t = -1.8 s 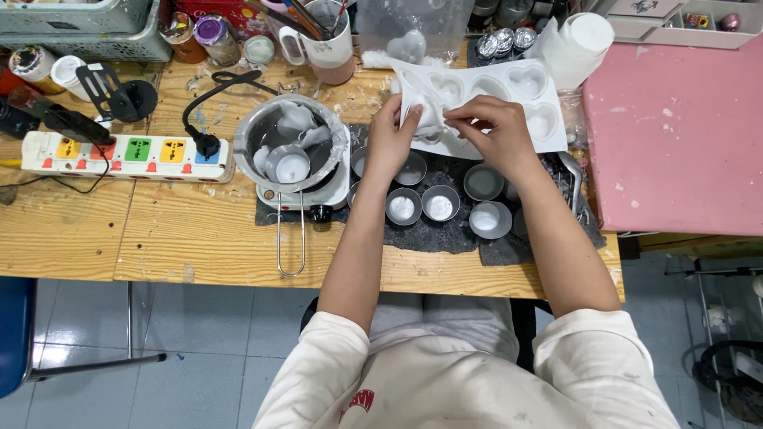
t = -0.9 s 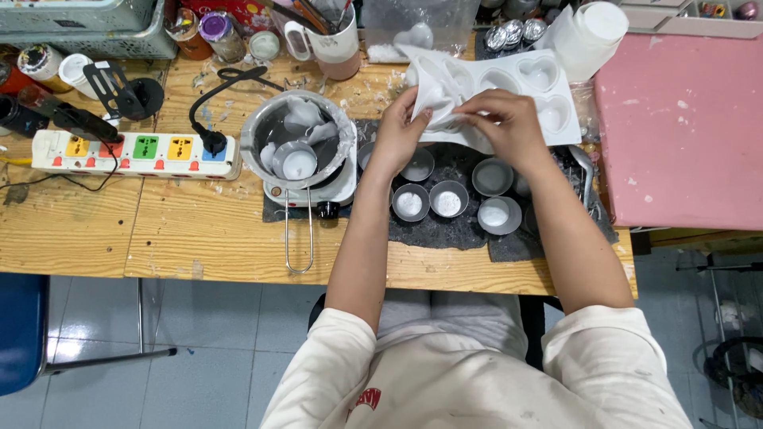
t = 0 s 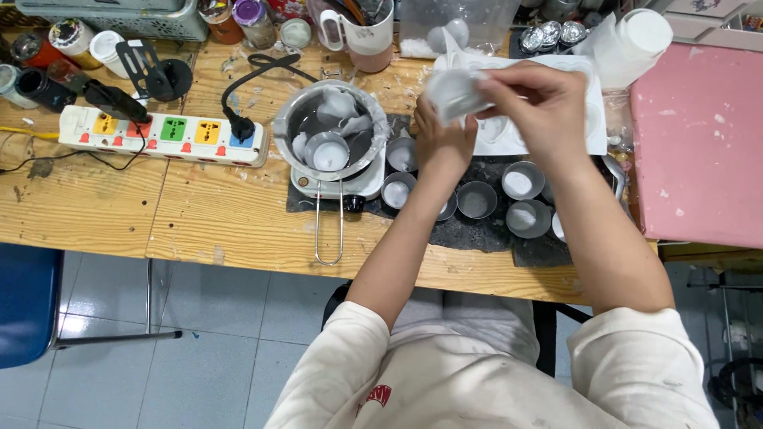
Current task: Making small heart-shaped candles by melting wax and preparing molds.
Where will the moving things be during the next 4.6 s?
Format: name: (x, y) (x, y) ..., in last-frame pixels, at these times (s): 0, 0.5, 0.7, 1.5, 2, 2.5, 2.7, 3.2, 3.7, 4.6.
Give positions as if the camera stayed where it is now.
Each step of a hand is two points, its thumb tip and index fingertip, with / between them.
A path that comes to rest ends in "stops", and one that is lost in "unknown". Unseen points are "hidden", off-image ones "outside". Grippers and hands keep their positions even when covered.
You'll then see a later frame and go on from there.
white silicone heart mold: (525, 105) (504, 97) (502, 98) (520, 98) (528, 95) (531, 96) (528, 97) (530, 94) (522, 93) (575, 71)
heart-shaped wax shell: (457, 93) (329, 107) (326, 110) (336, 103) stops
heart-shaped wax shell: (490, 115) (490, 115) (490, 115) (490, 115) (490, 115) (490, 115) (490, 115) (490, 115) (503, 108) (530, 95)
left hand: (470, 116)/(432, 75) (474, 112)/(449, 67) (478, 117)/(453, 71) (452, 112)/(459, 83) (459, 120)/(461, 85) (496, 125)/(492, 104) (498, 133)/(492, 117) (501, 150)/(500, 131) (493, 116)/(498, 101) (545, 127)/(544, 122)
right hand: (486, 84)/(483, 77) (328, 94)/(329, 87) (320, 97)/(318, 88) (601, 64)/(584, 80) (630, 97)/(633, 90) (637, 101)/(631, 100) (609, 116)/(610, 111) (562, 121)/(562, 119) (548, 129)/(516, 121) (564, 116)/(573, 100)

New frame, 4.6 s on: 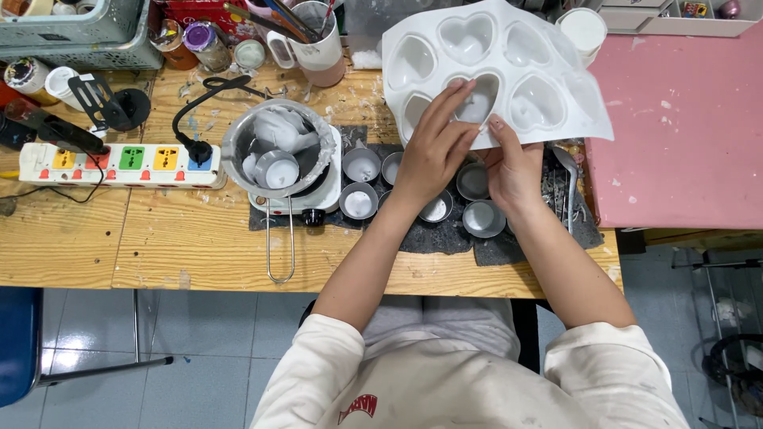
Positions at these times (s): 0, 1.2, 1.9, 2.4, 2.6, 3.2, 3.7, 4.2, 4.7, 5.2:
white silicone heart mold: (498, 76) (515, 74) (508, 89) (507, 82) (508, 81) (519, 82) (533, 73) (523, 74) (467, 93) (458, 95)
heart-shaped wax shell: (476, 99) (479, 112) (470, 109) (459, 117) (470, 112) (429, 109) (473, 192) (458, 157) (430, 140) (425, 129)
left hand: (476, 133)/(474, 128) (483, 147)/(478, 92) (482, 134)/(477, 103) (460, 130)/(460, 114) (460, 119)/(452, 108) (403, 98)/(410, 93) (492, 156)/(498, 184) (448, 118)/(460, 127) (411, 108)/(408, 105) (415, 103)/(367, 108)
right hand: (496, 120)/(506, 103) (508, 134)/(514, 104) (501, 123)/(504, 103) (495, 128)/(496, 106) (512, 117)/(504, 97) (526, 111)/(516, 90) (537, 107)/(522, 89) (538, 107)/(546, 86) (551, 101)/(564, 67) (529, 111)/(551, 70)

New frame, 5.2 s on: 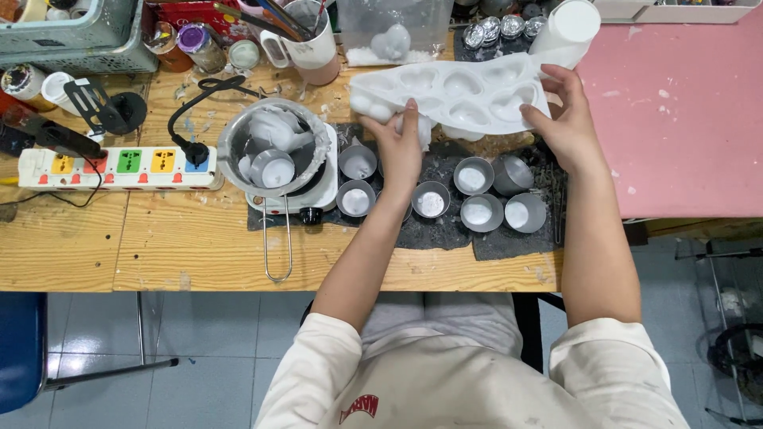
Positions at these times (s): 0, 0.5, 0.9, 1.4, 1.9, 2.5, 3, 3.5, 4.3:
white silicone heart mold: (453, 95) (446, 105) (439, 110) (439, 110) (439, 110) (439, 110) (439, 110) (449, 101) (442, 91)
heart-shaped wax shell: (421, 130) (434, 131) (455, 130) (305, 123) (241, 137) (234, 142) (256, 150) stops
left hand: (410, 104)/(362, 110) (423, 109)/(419, 82) (455, 127)/(445, 93) (455, 139)/(445, 113) (459, 156)/(451, 134) (466, 154)/(461, 140) (451, 156)/(456, 134) (445, 119)/(446, 114) (430, 106)/(429, 103)
right hand: (523, 110)/(544, 69) (520, 103)/(536, 84) (470, 138)/(472, 127) (324, 120)/(315, 103) (247, 121)/(242, 117) (240, 132)/(229, 132) (415, 85)/(373, 84) (500, 131)/(503, 131) (482, 130)/(458, 125)

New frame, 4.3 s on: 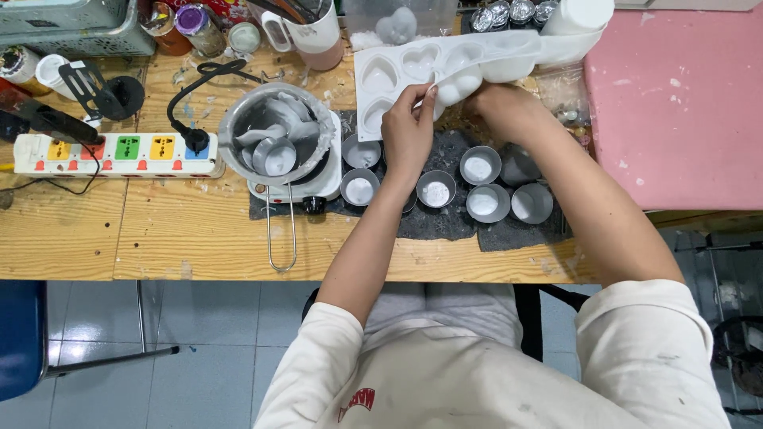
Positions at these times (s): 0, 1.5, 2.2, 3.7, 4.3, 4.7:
small wax scrap: hidden hidden hidden (498, 103) (505, 97) (351, 114)
left hand: (433, 90)/(432, 88) (441, 131)/(448, 124) (441, 134)/(451, 118) (450, 141)/(455, 116) (450, 141)/(455, 115) (454, 134)/(451, 116)
right hand: (486, 117)/(461, 112) (554, 72)/(545, 101) (543, 143)/(548, 122) (496, 110)/(500, 104) (512, 97)/(509, 93) (356, 114)/(353, 107)

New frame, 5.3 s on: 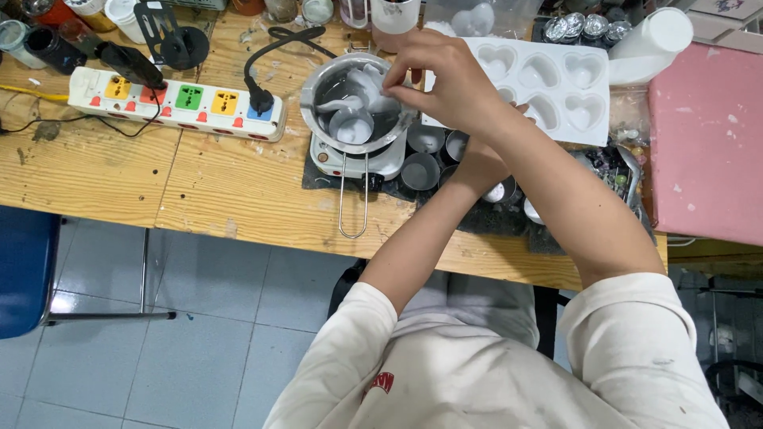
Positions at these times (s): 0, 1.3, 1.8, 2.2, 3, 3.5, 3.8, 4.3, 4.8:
small metal cup: (546, 167) (546, 167) (546, 154) (541, 148) (538, 147) (542, 145) (543, 143) (552, 142) (537, 124)
small metal cup: (595, 171) (595, 171) (589, 162) (579, 163) (568, 160) (570, 159) (567, 159) stops
left hand: (533, 146)/(533, 121) (513, 205)/(518, 171) (557, 171)/(534, 144) (556, 160)/(526, 143) (553, 165)/(529, 134) (557, 163)/(540, 129) (558, 162)/(543, 124) (562, 158)/(553, 120) (550, 131)/(539, 107)
right hand: (389, 91)/(393, 87) (545, 214)/(574, 185) (572, 180)/(604, 146) (572, 179)/(593, 155) (551, 181)/(571, 144) (554, 177)/(565, 150) (554, 182)/(562, 142) (552, 183)/(566, 150) (549, 185)/(563, 148)

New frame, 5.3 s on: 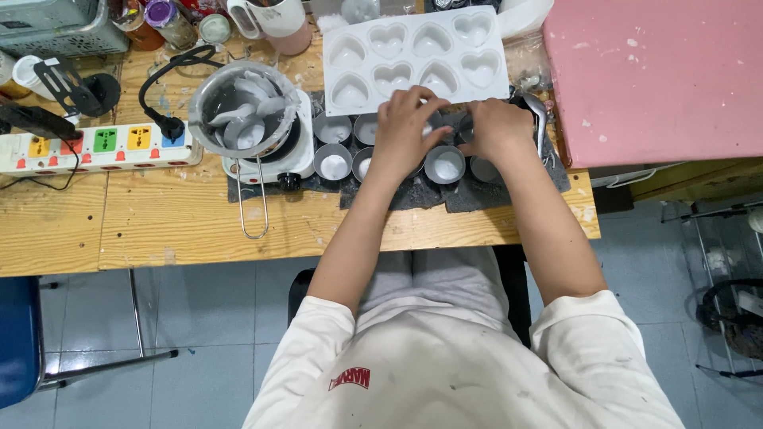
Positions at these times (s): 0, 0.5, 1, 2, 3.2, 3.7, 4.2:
small metal cup: (429, 124) (439, 122) (449, 121) hidden hidden hidden hidden
small metal cup: (469, 129) (475, 125) (482, 123) (483, 127) (482, 118) (484, 120) (564, 78)
left hand: (447, 134)/(445, 104) (437, 124)/(435, 126) (449, 142)/(452, 129) (451, 137)/(451, 143) (460, 145)/(458, 127) (457, 137)/(458, 131) (450, 139)/(457, 136)
right hand: (463, 156)/(479, 118) (465, 148)/(486, 110) (465, 144)/(484, 109) (479, 145)/(481, 117) (463, 133)/(483, 101) (470, 131)/(484, 101) (549, 75)/(562, 52)

